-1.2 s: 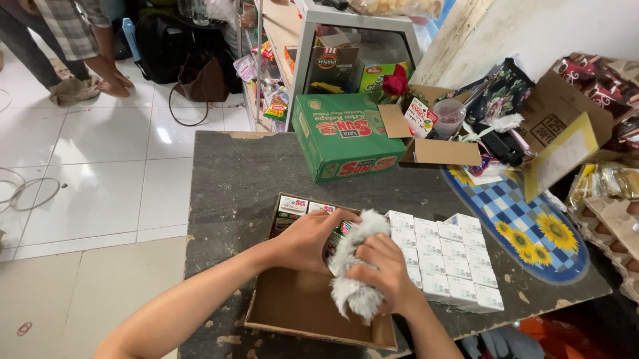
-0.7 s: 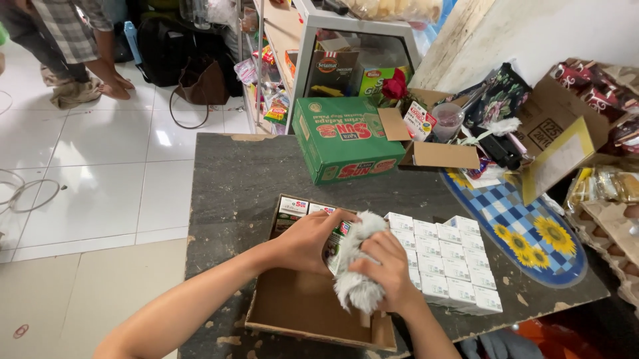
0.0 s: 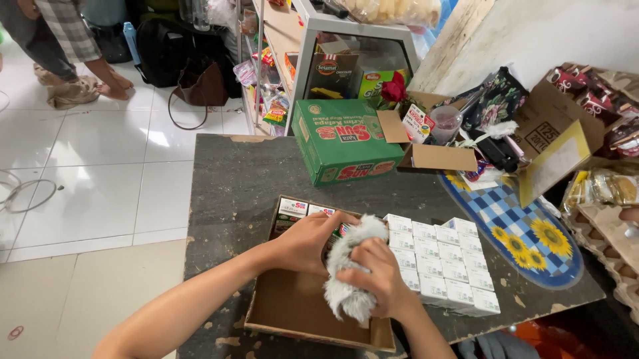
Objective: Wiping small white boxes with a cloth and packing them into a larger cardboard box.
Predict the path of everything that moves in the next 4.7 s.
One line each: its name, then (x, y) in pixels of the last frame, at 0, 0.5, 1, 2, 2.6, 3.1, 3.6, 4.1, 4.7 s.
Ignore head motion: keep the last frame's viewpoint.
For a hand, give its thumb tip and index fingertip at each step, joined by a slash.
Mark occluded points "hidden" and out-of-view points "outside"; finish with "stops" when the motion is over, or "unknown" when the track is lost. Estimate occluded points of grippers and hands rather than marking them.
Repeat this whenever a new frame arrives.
left hand: (344, 277)/(357, 224) (337, 272)/(356, 224) (332, 270)/(357, 226) (340, 277)/(358, 224) (335, 273)/(357, 225) (334, 272)/(358, 225) (336, 270)/(358, 224) (330, 261)/(354, 224) (333, 261)/(353, 223)
right hand: (336, 300)/(339, 279) (338, 295)/(338, 284) (350, 304)/(340, 284) (356, 300)/(345, 282) (350, 299)/(342, 282) (348, 302)/(339, 280) (353, 305)/(340, 279) (346, 289)/(331, 256) (338, 279)/(336, 251)

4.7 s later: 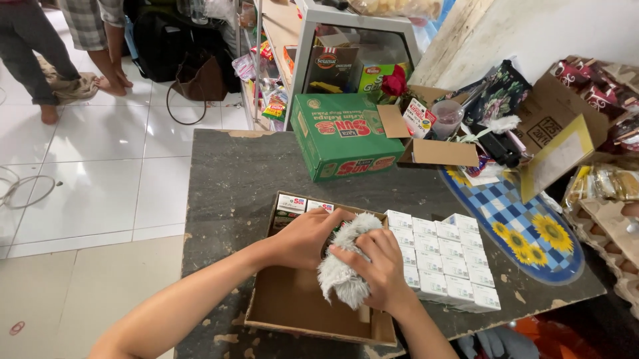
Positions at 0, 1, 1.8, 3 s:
left hand: (332, 258)/(351, 220) (345, 266)/(353, 222) stops
right hand: (336, 277)/(334, 249) (338, 272)/(344, 237) (332, 281)/(338, 253) (328, 286)/(334, 260)

